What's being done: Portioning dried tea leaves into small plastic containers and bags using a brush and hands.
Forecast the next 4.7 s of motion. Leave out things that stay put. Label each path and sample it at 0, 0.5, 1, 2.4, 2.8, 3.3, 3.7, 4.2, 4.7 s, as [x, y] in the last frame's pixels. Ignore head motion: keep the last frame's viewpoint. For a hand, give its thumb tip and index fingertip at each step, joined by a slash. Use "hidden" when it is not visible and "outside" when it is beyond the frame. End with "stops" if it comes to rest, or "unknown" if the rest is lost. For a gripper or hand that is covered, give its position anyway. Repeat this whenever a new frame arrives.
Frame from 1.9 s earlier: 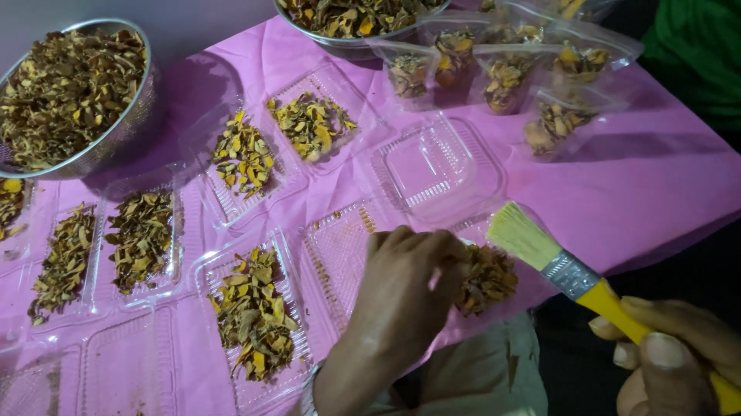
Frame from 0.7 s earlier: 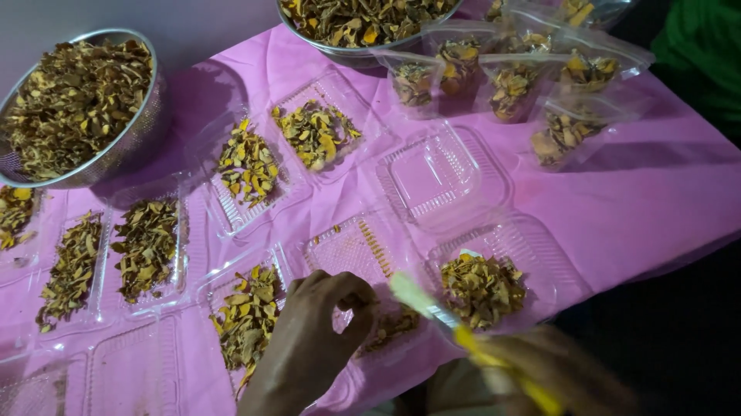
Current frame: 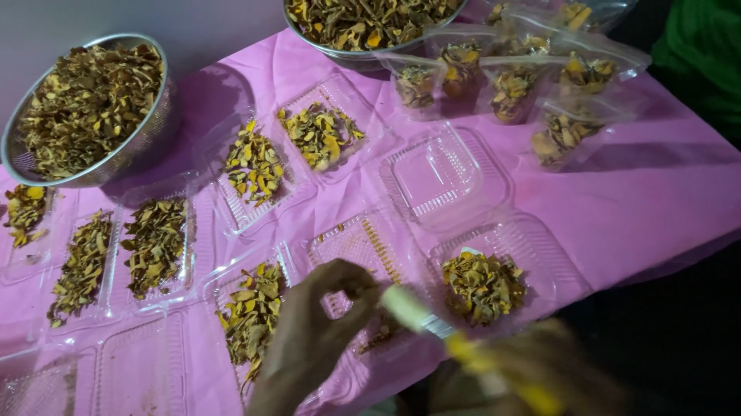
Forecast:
yellow-handled paintbrush: [454, 341] [576, 311] [526, 325] [439, 347] [422, 365] [587, 323] [559, 318] [367, 323] [318, 303]
left hand: [383, 302]/[382, 290] [466, 281]/[458, 277] [384, 349]/[391, 320] [366, 318]/[367, 313] [361, 304]/[359, 305] [469, 276]/[470, 275] [447, 306]/[444, 314] [342, 397]/[328, 363] [296, 391]/[298, 372]
right hand: [520, 372]/[510, 361] [640, 357]/[615, 325] [580, 368]/[561, 334] [475, 385]/[458, 363] [455, 375]/[444, 371] [649, 366]/[623, 339] [590, 378]/[574, 339] [392, 353]/[379, 336] [328, 353]/[316, 312]

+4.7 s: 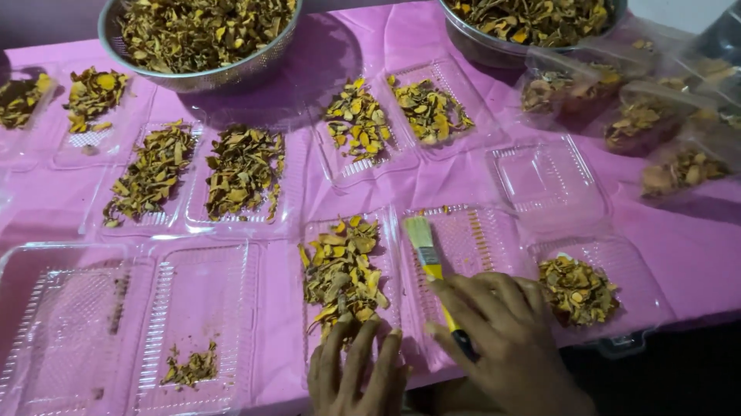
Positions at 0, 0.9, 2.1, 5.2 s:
left hand: [402, 355]/[396, 337] [334, 336]/[327, 347] outside unknown
right hand: [431, 326]/[428, 282] outside/[396, 348] [447, 382]/[441, 340] unknown

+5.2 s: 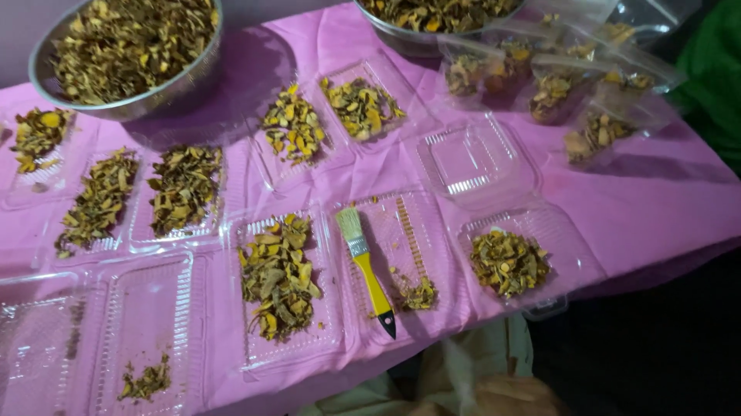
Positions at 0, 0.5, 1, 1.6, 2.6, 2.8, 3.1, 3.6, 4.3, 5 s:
small clear zip bag: hidden [461, 371] [501, 391] [483, 387] [513, 394] [517, 391] [510, 376] [513, 349] [448, 254] [444, 252]
handful of dried tea leaves: hidden hidden hidden hidden hidden hidden hidden hidden [498, 262] [504, 244]

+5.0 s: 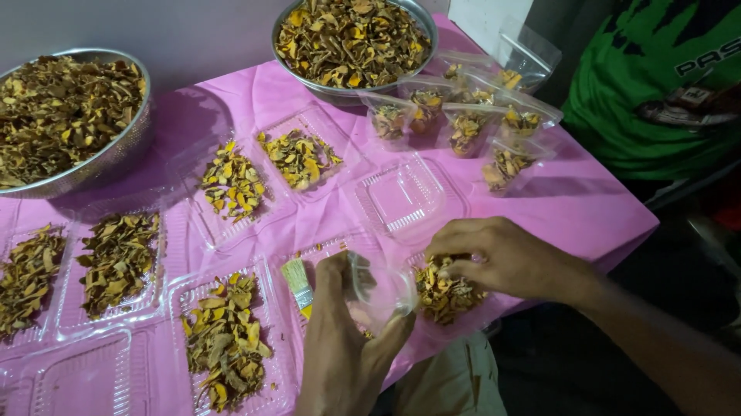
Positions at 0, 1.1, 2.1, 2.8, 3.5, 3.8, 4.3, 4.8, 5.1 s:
small clear zip bag: [380, 298] [426, 283] [428, 284] [428, 280] [389, 291] [392, 290] [391, 289] [409, 286] [413, 282]
handful of dried tea leaves: [440, 277] [448, 229] [454, 234] [426, 275] [386, 282] [390, 281] [389, 278] hidden hidden
handful of dried tea leaves: hidden [468, 301] [468, 301] [468, 301] [468, 301] [439, 288] [451, 261] [477, 222] [465, 237]
left hand: [409, 311]/[369, 275] [437, 285]/[391, 244] [443, 287]/[399, 243] [441, 289]/[401, 247] [421, 294]/[363, 256] [420, 296]/[366, 257] [422, 297]/[367, 259] [426, 291]/[383, 253] [430, 283]/[390, 252]
right hand: [445, 275]/[422, 257] [447, 253]/[425, 218] [448, 251]/[420, 223] [440, 245]/[408, 226] [450, 316]/[406, 274] [442, 301]/[430, 297] [440, 279]/[423, 252] [462, 244]/[436, 202] [448, 253]/[420, 221]

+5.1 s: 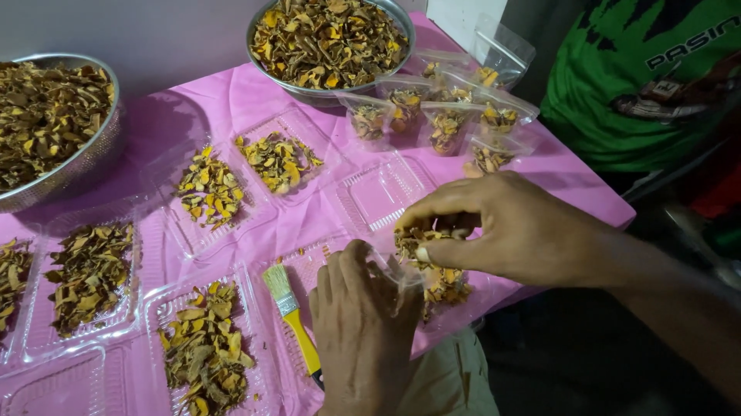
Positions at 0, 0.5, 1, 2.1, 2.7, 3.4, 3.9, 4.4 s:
small clear zip bag: [396, 283] [406, 277] [416, 273] [430, 276] [429, 271] [317, 290] [302, 312] [361, 297]
handful of dried tea leaves: [421, 240] [421, 252] [430, 256] [461, 252] [439, 254] [341, 258] [280, 298] [355, 285]
left hand: [413, 284]/[372, 254] [423, 288]/[381, 247] [423, 284]/[393, 254] [449, 293]/[408, 244] [465, 284]/[404, 230] [367, 291]/[304, 258] [347, 314]/[283, 283] [391, 308]/[322, 261]
right hand: [427, 252]/[399, 221] [431, 252]/[407, 241] [432, 254]/[404, 245] [434, 250]/[407, 228] [456, 255]/[435, 238] [451, 243]/[442, 213] [367, 231]/[367, 228] [381, 258]/[373, 252]

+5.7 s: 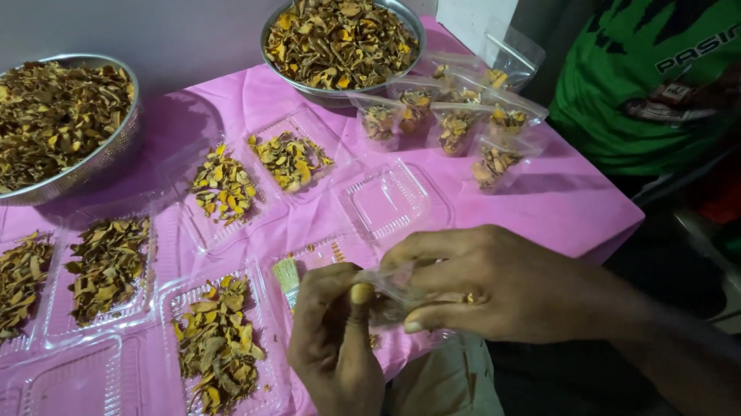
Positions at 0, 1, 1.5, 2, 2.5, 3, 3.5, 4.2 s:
small clear zip bag: [388, 298] [389, 281] [391, 276] [372, 295] [375, 297] [398, 291] [422, 281] [427, 276]
pinch of dried tea leaves: [436, 288] [436, 288] [436, 288] [436, 288] [427, 288] [449, 241] [441, 232] [456, 244]
left hand: [358, 290]/[363, 287] [445, 298]/[339, 234] [443, 289]/[356, 233] [395, 289]/[335, 256] [401, 290]/[339, 258] [410, 311]/[363, 253] [430, 294]/[391, 244] [440, 291]/[401, 241]
right hand: [413, 320]/[396, 315] [390, 265]/[405, 280] [389, 258]/[417, 279] [462, 301]/[418, 265] [425, 298]/[430, 298] [442, 253]/[427, 244] [439, 242]/[422, 229] [446, 242]/[431, 238]

